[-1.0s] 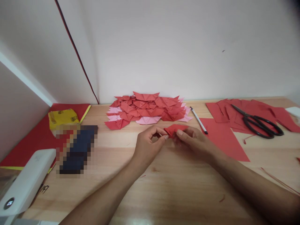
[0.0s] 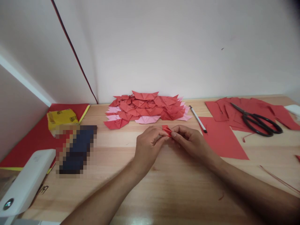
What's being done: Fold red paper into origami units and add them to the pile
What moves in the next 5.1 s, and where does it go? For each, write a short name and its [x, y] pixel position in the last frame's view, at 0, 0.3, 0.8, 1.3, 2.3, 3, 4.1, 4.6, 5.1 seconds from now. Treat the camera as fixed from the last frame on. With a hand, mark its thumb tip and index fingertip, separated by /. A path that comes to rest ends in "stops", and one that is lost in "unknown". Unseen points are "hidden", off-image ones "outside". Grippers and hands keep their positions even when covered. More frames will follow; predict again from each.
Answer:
left hand: [168, 137]/[170, 138] [165, 136]/[166, 137] [164, 135]/[165, 137] [164, 136]/[166, 138] [167, 136]/[164, 143] [166, 136]/[162, 143] [168, 138]/[166, 143] [168, 137]/[163, 144] [167, 138]/[168, 143]
right hand: [171, 133]/[172, 139] [171, 133]/[172, 140] [170, 134]/[171, 141] [170, 135]/[173, 141] [172, 137]/[174, 142] [171, 137]/[172, 142] [171, 139]/[176, 144] [172, 138]/[174, 143] [170, 139]/[169, 142]

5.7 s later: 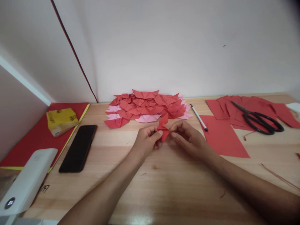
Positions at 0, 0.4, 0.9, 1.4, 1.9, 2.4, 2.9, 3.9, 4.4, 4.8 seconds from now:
folded red origami paper: [164, 127] [165, 129] [167, 128] [166, 128] [165, 127] [167, 126] [169, 128] stops
left hand: [165, 133]/[162, 138] [168, 134]/[168, 139] [170, 136]/[171, 141] [175, 140]/[172, 139] [170, 136]/[169, 141] [169, 137]/[168, 141] [170, 138]/[170, 142] [169, 139]/[171, 143] stops
right hand: [174, 134]/[173, 133] [173, 135]/[172, 136] [174, 133]/[176, 135] [174, 133]/[175, 133] [173, 133]/[175, 134] [172, 137]/[171, 140] [173, 139]/[175, 145] [173, 138]/[174, 144] [173, 139]/[175, 146] [173, 142]/[176, 148]

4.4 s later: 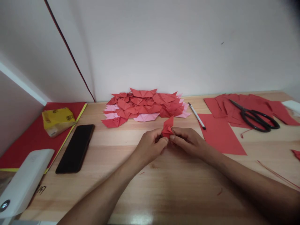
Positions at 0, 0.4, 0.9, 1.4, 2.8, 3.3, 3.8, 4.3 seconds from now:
left hand: [166, 140]/[167, 142] [166, 140]/[167, 141] [165, 136]/[164, 143] [166, 138]/[165, 145] [165, 140]/[164, 146] [165, 140]/[164, 146] [167, 135]/[161, 131] [166, 135]/[165, 133]
right hand: [171, 138]/[174, 144] [171, 140]/[174, 147] [172, 138]/[175, 145] [171, 140]/[172, 146] [172, 139]/[174, 145] [173, 139]/[173, 147] [171, 134]/[173, 145] [172, 130]/[173, 145]

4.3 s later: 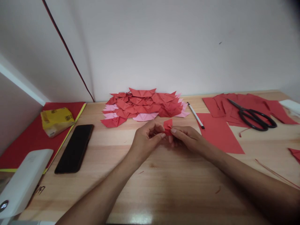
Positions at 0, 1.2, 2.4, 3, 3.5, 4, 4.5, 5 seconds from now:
left hand: [165, 135]/[163, 133] [164, 138]/[162, 137] [166, 139]/[166, 140] [162, 141]/[164, 142] [163, 140]/[164, 141] [162, 141]/[164, 143] stops
right hand: [170, 130]/[172, 144] [169, 132]/[169, 142] [169, 136]/[175, 144] [168, 137]/[172, 146] [169, 136]/[171, 145] [170, 141]/[171, 146] stops

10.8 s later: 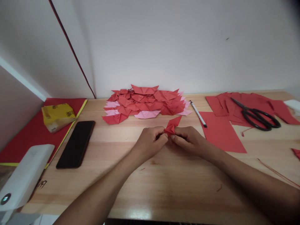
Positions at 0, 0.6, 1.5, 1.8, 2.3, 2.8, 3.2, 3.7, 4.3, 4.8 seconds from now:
folded red origami paper: [172, 126] [173, 125] [175, 120] [176, 120] [176, 119] [171, 126] [167, 130] [169, 134] [169, 134] [167, 129]
left hand: [164, 136]/[162, 143] [164, 136]/[159, 142] [167, 133]/[165, 142] [172, 135]/[171, 143] [174, 144]/[172, 152] [169, 127]/[167, 130] [169, 129]/[167, 130] [168, 132]/[163, 138] [165, 130]/[166, 135] [164, 131]/[166, 130]
right hand: [173, 138]/[177, 144] [171, 128]/[169, 132] [176, 121]/[174, 125] [177, 120]/[177, 124] [177, 120]/[177, 124] [172, 127]/[174, 133] [170, 130]/[172, 135] [170, 128]/[170, 131] [171, 128]/[171, 131] [174, 128]/[174, 127]

